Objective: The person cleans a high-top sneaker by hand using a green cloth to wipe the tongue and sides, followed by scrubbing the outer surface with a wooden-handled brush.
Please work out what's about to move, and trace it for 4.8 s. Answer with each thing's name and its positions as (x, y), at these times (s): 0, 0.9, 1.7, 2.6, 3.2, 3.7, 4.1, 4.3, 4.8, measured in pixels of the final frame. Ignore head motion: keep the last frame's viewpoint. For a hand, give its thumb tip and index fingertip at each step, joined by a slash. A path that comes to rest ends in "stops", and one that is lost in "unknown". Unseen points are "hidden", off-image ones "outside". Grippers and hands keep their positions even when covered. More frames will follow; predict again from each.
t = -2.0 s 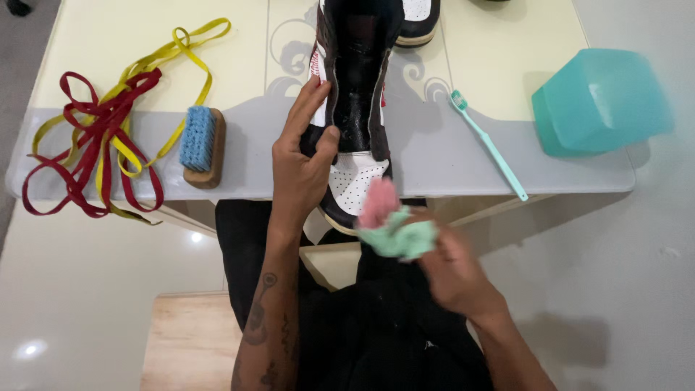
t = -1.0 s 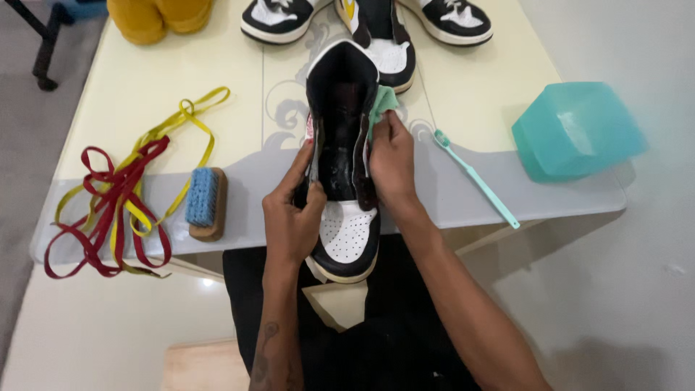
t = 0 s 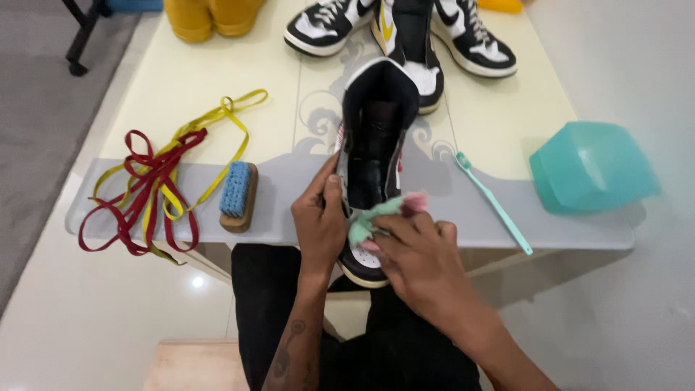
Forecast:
black and white high-top sneaker with red logo: (372, 172) (381, 176) (379, 173) (381, 178) (389, 173) (379, 179) (372, 175) stops
green and pink cloth: (383, 217) (435, 168) (417, 133) (383, 151) (411, 161) (392, 131) (382, 174) (341, 139) (389, 181)
left hand: (330, 174)/(337, 150) (341, 180)/(343, 158) (342, 177)/(346, 160) (352, 182)/(351, 159) (355, 178)/(358, 163) (342, 176)/(352, 183) (331, 178)/(342, 188) (336, 177)/(344, 183) (336, 180)/(338, 188)
right hand: (374, 252)/(372, 243) (448, 169)/(450, 156) (400, 127)/(386, 133) (386, 136)/(394, 101) (417, 151)/(465, 111) (412, 129)/(425, 99) (383, 186)/(392, 174) (343, 151)/(338, 128) (405, 207)/(396, 186)

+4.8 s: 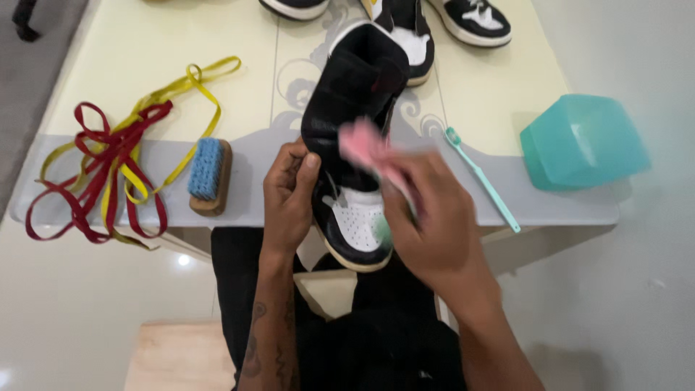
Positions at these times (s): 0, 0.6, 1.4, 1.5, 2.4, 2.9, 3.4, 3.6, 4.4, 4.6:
black and white high-top sneaker with red logo: (354, 147) (355, 147) (354, 146) (356, 146) (351, 152) (358, 158) (360, 156) (361, 155) (365, 154) (368, 149)
green and pink cloth: (371, 157) (399, 178) (398, 146) (397, 182) (394, 131) (384, 194) (376, 241) (414, 223) (382, 169) (356, 235)
left hand: (313, 157)/(316, 165) (313, 157)/(323, 156) (305, 150)/(322, 157) (308, 149)/(323, 155) (315, 167)/(314, 154) (339, 174)/(326, 167) (330, 164)/(324, 126) (324, 166)/(315, 124) (328, 163)/(323, 148) (341, 160)/(319, 176)
right hand: (389, 186)/(379, 162) (411, 163)/(378, 166) (387, 201)/(392, 163) (396, 239)/(397, 206) (372, 180)/(369, 132) (428, 233)/(411, 235) (400, 271)/(369, 257) (447, 209)/(422, 209) (380, 192)/(376, 180) (368, 261)/(351, 251)

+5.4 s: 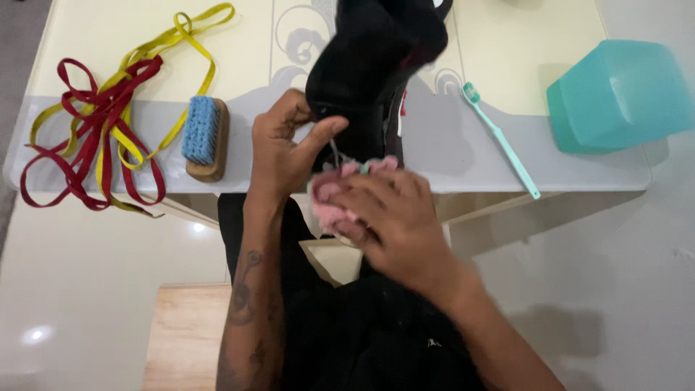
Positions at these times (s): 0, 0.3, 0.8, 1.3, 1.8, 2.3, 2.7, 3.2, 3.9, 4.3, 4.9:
green and pink cloth: (342, 195) (406, 230) (376, 241) (393, 204) (412, 178) (419, 138) (433, 173) (405, 221) (425, 214) (392, 206) (399, 205)
left hand: (342, 119)/(317, 126) (343, 118)/(324, 116) (333, 111)/(325, 121) (326, 112)/(322, 124) (324, 111)/(323, 129) (323, 109)/(324, 128) (318, 112)/(322, 131) (319, 115)/(324, 134) (294, 129)/(313, 72) (290, 115)/(327, 82) (314, 124)/(327, 67)
right hand: (335, 224)/(333, 196) (417, 228)/(412, 225) (359, 255)/(373, 243) (393, 217)/(396, 208) (402, 193)/(404, 193) (409, 148)/(409, 159) (434, 169)/(433, 168) (405, 224)/(415, 226) (407, 242)/(427, 221) (356, 249)/(408, 186) (361, 259)/(400, 180)

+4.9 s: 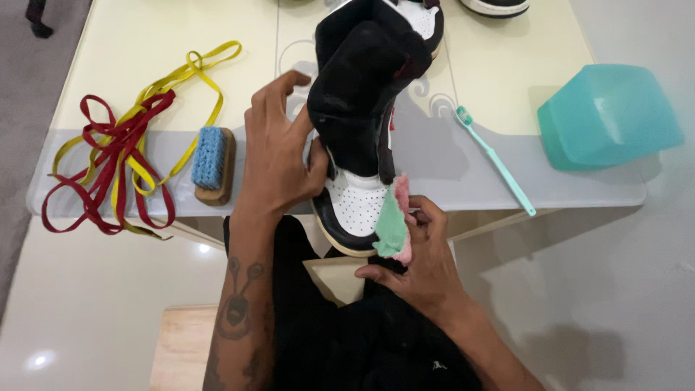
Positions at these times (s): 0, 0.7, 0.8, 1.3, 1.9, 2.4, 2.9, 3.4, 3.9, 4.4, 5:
black and white high-top sneaker with red logo: (358, 125) (331, 109) (329, 108) (329, 108) (356, 131) (360, 136) (363, 139) (362, 142) (376, 161) (385, 154) (380, 159)
green and pink cloth: (394, 223) (406, 168) (403, 168) (461, 130) (385, 182) (386, 214) (386, 202) (386, 215) (424, 249) (421, 264) (421, 264)
left hand: (312, 148)/(323, 97) (307, 154)/(294, 138) (293, 143)/(246, 115) (288, 130)/(212, 91) (352, 192)/(273, 157) (368, 186)/(295, 166) (367, 194)/(300, 167) (376, 208)/(309, 179) (412, 243)/(344, 214) (402, 240)/(365, 178) (398, 239)/(368, 182)
right hand: (359, 276)/(395, 199) (392, 198)/(402, 170) (400, 199)/(401, 173) (463, 160)/(457, 131) (388, 209)/(383, 180) (383, 224)/(381, 210) (380, 203)/(385, 184) (393, 198)/(389, 181) (436, 216)/(426, 211) (420, 242)/(427, 229) (428, 240)/(424, 223)

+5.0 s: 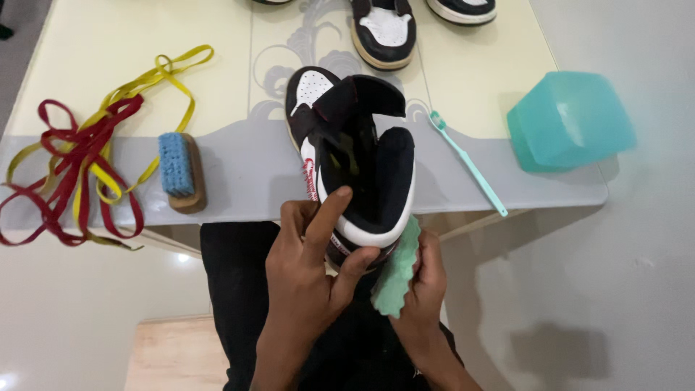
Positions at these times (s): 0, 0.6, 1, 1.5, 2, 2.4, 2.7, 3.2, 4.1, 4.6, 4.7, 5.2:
green and pink cloth: (399, 268) (401, 250) (392, 264) (404, 255) (405, 242) (416, 228) (416, 199) (413, 186) (394, 262) (411, 245) (391, 257) (394, 260)
left hand: (372, 245)/(341, 189) (364, 245)/(334, 171) (359, 227)/(329, 150) (369, 227)/(344, 168) (383, 223)/(352, 175) (371, 219)/(350, 182) (363, 212)/(348, 180) (365, 208)/(350, 179) (360, 209)/(342, 189) stops
right hand: (404, 245)/(400, 227) (424, 226)/(419, 203) (414, 231)/(401, 213) (398, 257)/(424, 211) (414, 237)/(418, 195) (425, 215)/(420, 191) (433, 202)/(424, 153) (437, 193)/(419, 141) (414, 234)/(406, 193) (395, 218)/(397, 187) (416, 237)/(409, 187) (412, 227)/(394, 197)

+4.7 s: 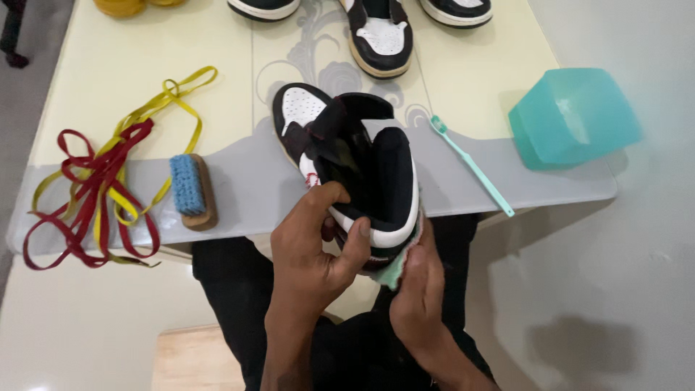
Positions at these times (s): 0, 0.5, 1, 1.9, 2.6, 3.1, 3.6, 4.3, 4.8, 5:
black and white high-top sneaker with red logo: (352, 176) (352, 174) (356, 177) (359, 181) (358, 178) (355, 183) (356, 186) (355, 158) stops
green and pink cloth: (395, 267) (400, 268) (408, 264) (416, 191) (410, 253) (446, 264) (282, 262) (359, 222) (331, 197) (319, 193)
left hand: (363, 220)/(348, 205) (365, 219)/(348, 202) (360, 219)/(344, 204) (352, 223)/(340, 201) (366, 218)/(340, 188) (360, 315)/(353, 274) (249, 290)/(266, 253) (361, 247)/(313, 189) (334, 216)/(297, 170) (315, 210)/(304, 166)
right hand: (419, 246)/(411, 196) (417, 235)/(397, 205) (398, 235)/(400, 194) (433, 177)/(397, 142) (423, 241)/(417, 198) (467, 290)/(461, 271) (462, 224)/(428, 177) (415, 203)/(382, 188) (413, 180)/(385, 158) (409, 182)/(392, 140)

